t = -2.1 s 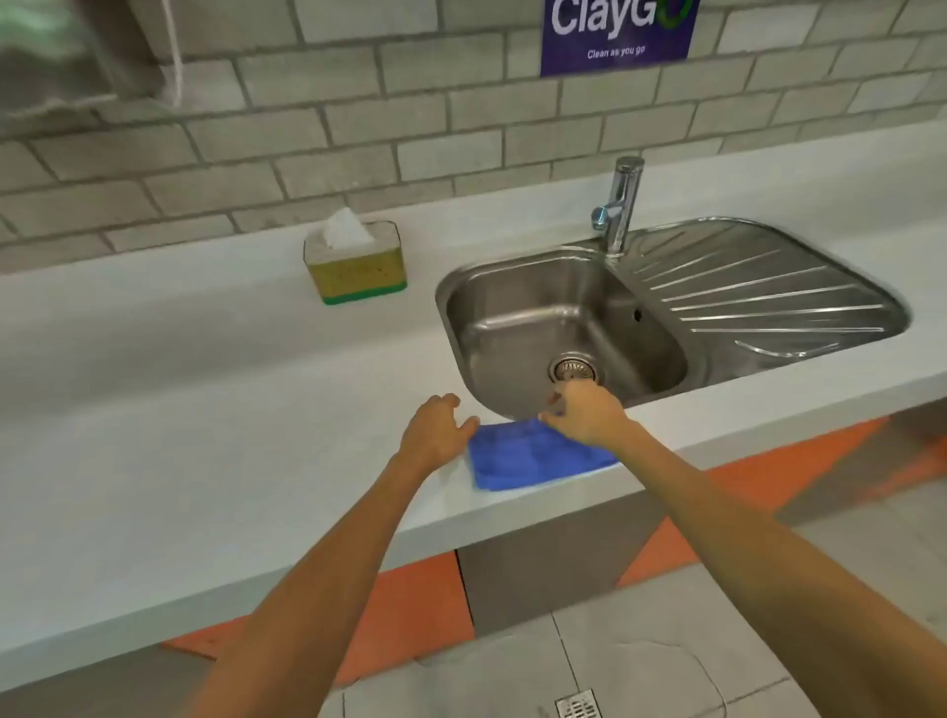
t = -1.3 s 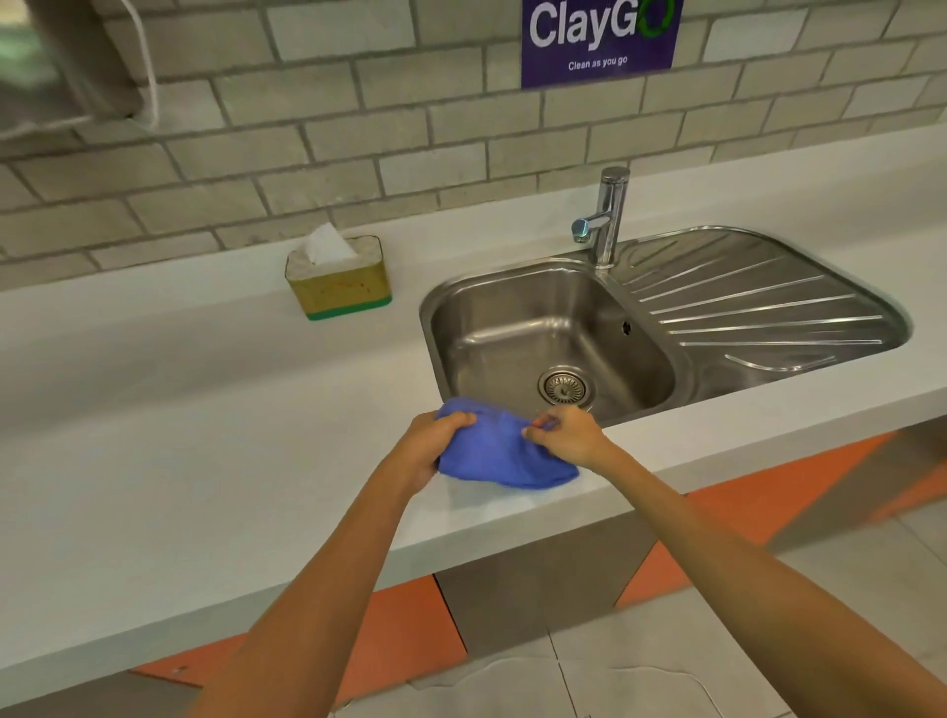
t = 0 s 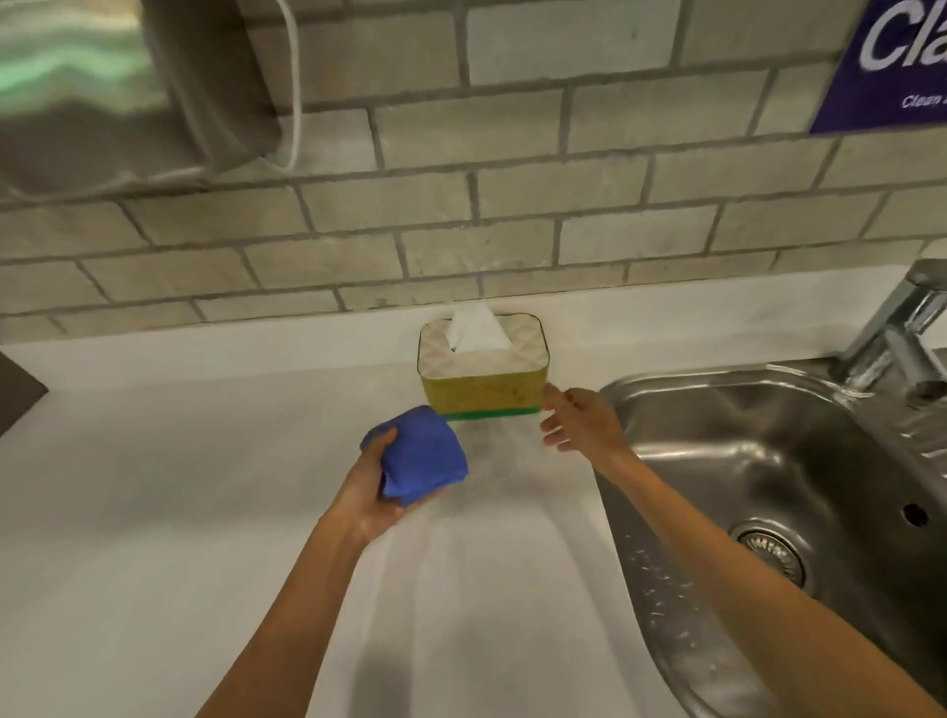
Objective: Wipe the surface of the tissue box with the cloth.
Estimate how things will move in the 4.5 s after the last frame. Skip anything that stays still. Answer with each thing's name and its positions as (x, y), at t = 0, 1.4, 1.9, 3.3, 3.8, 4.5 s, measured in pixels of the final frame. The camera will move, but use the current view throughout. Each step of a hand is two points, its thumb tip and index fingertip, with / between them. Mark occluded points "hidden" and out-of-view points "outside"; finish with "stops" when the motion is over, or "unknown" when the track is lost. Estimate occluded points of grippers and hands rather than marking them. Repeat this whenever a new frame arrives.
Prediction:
blue cloth: (419, 453) (382, 451) (389, 436) (431, 448) (429, 459) (433, 464)
yellow and green tissue box: (484, 367) (487, 472) (489, 453) (481, 443) (473, 442) (466, 444)
left hand: (392, 436)/(423, 441) (393, 429)/(387, 442) (397, 410)/(390, 435) (472, 464)/(456, 416) (464, 471)/(454, 423) (476, 476)/(458, 428)
right hand: (540, 382)/(538, 408) (539, 446)/(564, 421) (537, 412)/(545, 414) (524, 409)/(513, 414) (515, 406)/(510, 414) (517, 398)/(505, 412)

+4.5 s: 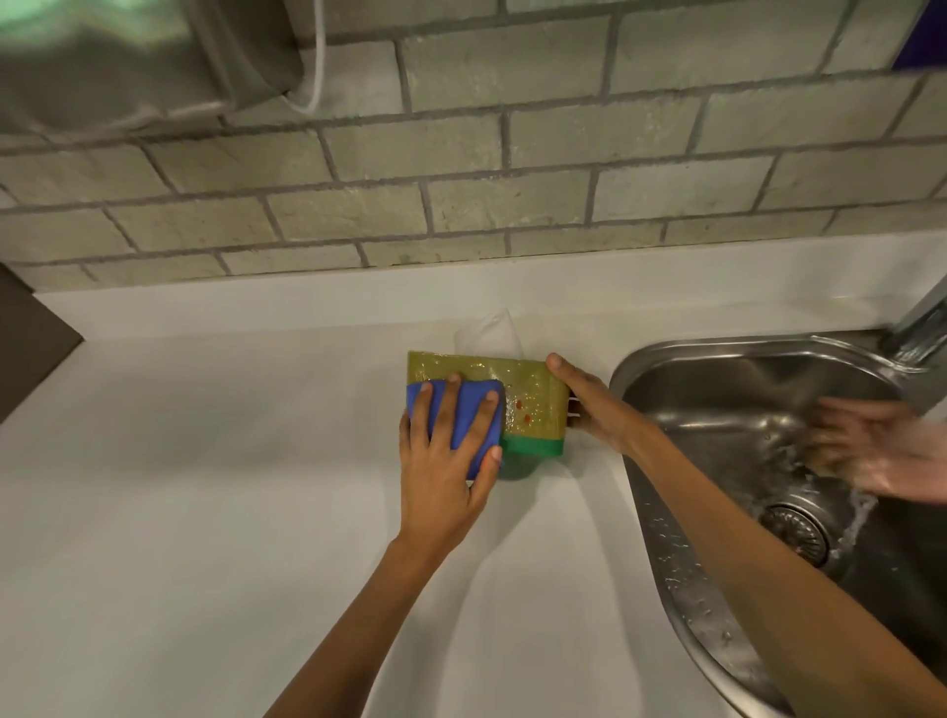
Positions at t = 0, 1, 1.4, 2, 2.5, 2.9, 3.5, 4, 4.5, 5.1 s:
blue cloth: (456, 420) (472, 401) (484, 390) (492, 421) (481, 424) (469, 388) (516, 408) (430, 385) (467, 399) (417, 431)
yellow and green tissue box: (488, 404) (484, 398) (484, 396) (483, 394) (484, 394) (484, 392) (484, 387) (483, 386) (489, 374) (469, 390)
left hand: (499, 435)/(482, 386) (503, 413)/(485, 369) (521, 396)/(500, 353) (519, 434)/(500, 386) (512, 437)/(490, 386) (504, 392)/(478, 352) (554, 418)/(529, 374) (458, 379)/(423, 352) (476, 390)/(446, 369) (425, 409)/(398, 412)
right hand: (543, 358)/(528, 374) (540, 354)/(530, 372) (536, 353)/(530, 373) (538, 348)/(522, 376) (540, 351)/(525, 376) (539, 353)/(525, 373) (536, 347)/(519, 374) (529, 357)/(523, 381) (528, 367)/(543, 357) (470, 478)/(511, 404)

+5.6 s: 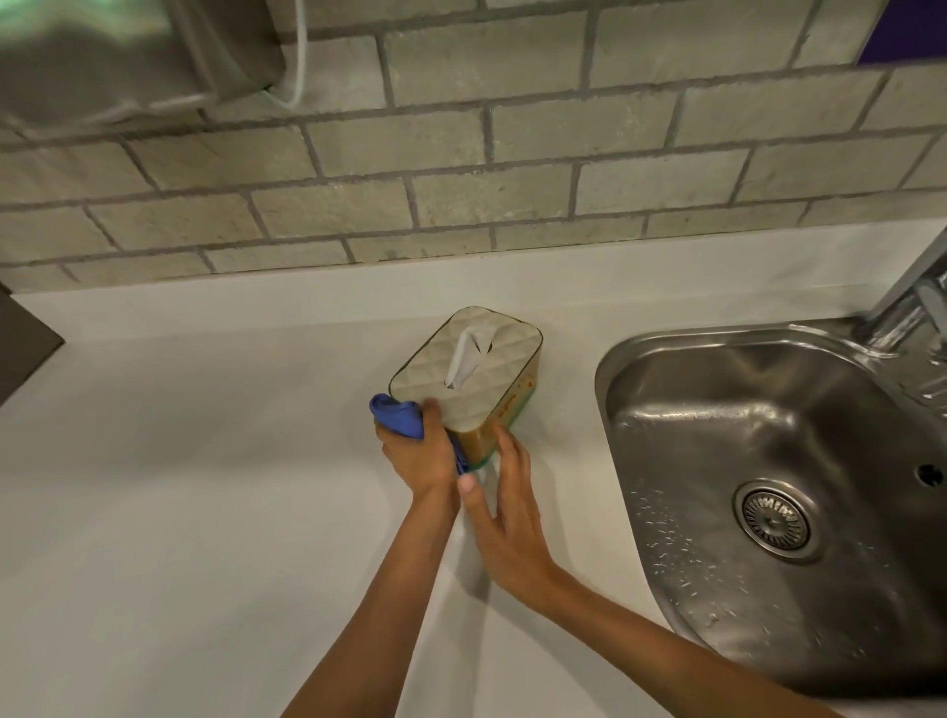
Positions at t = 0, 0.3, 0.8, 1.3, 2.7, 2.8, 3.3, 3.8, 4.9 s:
blue cloth: (410, 425) (408, 405) (428, 431) (413, 415) (425, 373) (437, 385) (448, 397) (456, 403) (455, 378)
yellow and green tissue box: (469, 383) (478, 376) (477, 376) (488, 389) (489, 391) (491, 391) (485, 391) (488, 391) (491, 386)
left hand: (430, 402)/(403, 404) (421, 381)/(405, 377) (399, 402)/(439, 421) (398, 378)/(400, 369) (459, 369)/(439, 335) (466, 391)/(453, 355) (487, 404)/(480, 368) (494, 412)/(489, 375) (498, 368)/(483, 333)
right hand: (462, 472)/(491, 416) (563, 378)/(578, 354) (548, 361)/(541, 348) (554, 364)/(553, 349) (535, 354)/(519, 371) (536, 354)/(523, 369) (532, 354)/(523, 370) (539, 353)/(526, 369) (550, 348)/(524, 370)

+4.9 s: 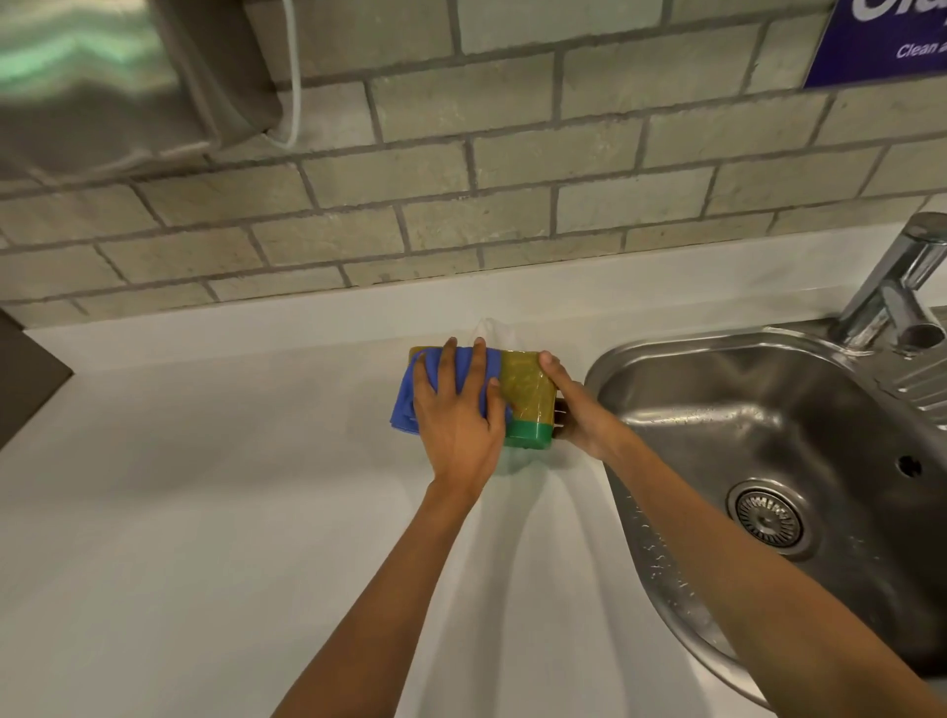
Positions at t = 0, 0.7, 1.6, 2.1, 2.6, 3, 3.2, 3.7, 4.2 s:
blue cloth: (447, 389) (474, 420) (495, 422) (482, 408) (417, 387) (466, 427) (448, 418) (467, 446) (479, 458)
yellow and green tissue box: (482, 397) (480, 395) (481, 392) (480, 389) (473, 389) (468, 386) (468, 385) (481, 378) (483, 378)
left hand: (487, 379)/(472, 347) (513, 420)/(503, 389) (533, 442)/(532, 397) (526, 405)/(515, 373) (433, 378)/(402, 360) (484, 416)/(435, 401) (452, 413)/(422, 396) (453, 401)/(440, 415) (456, 406)/(472, 413)
right hand: (535, 358)/(514, 381) (536, 354)/(520, 391) (533, 358)/(526, 399) (535, 351)/(525, 391) (513, 360)/(539, 372) (498, 382)/(539, 364) (517, 374)/(541, 371) (496, 395)/(529, 375) (509, 399)/(547, 386)

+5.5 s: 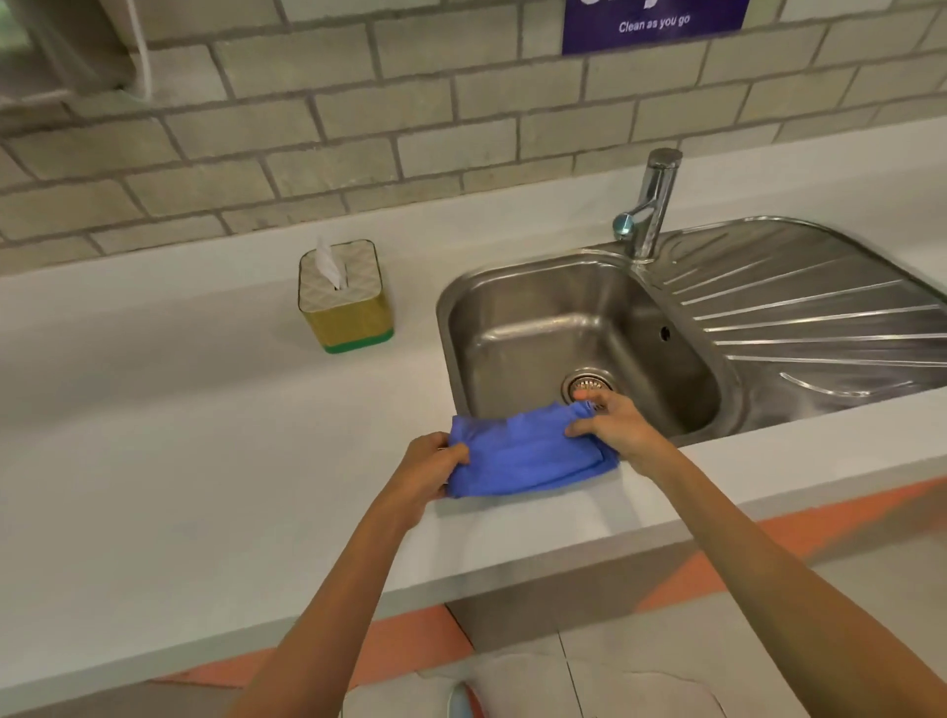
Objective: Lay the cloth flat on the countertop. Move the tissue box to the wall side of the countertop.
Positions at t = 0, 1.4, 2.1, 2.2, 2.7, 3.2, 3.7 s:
blue cloth: (528, 452) (547, 501) (547, 501) (547, 501) hidden hidden hidden
yellow and green tissue box: (346, 298) (346, 298) (336, 287) (339, 287) (347, 279) (351, 260) (348, 255)
left hand: (462, 461)/(470, 458) (408, 386)/(396, 387) (326, 301)/(318, 331) (328, 300)/(320, 326) (305, 280)/(306, 286) (292, 236)/(300, 250) (288, 226)/(307, 234)
right hand: (564, 435)/(569, 400) (473, 370)/(481, 364) (386, 262)/(405, 270) (385, 253)/(403, 263) (381, 242)/(397, 248) stops

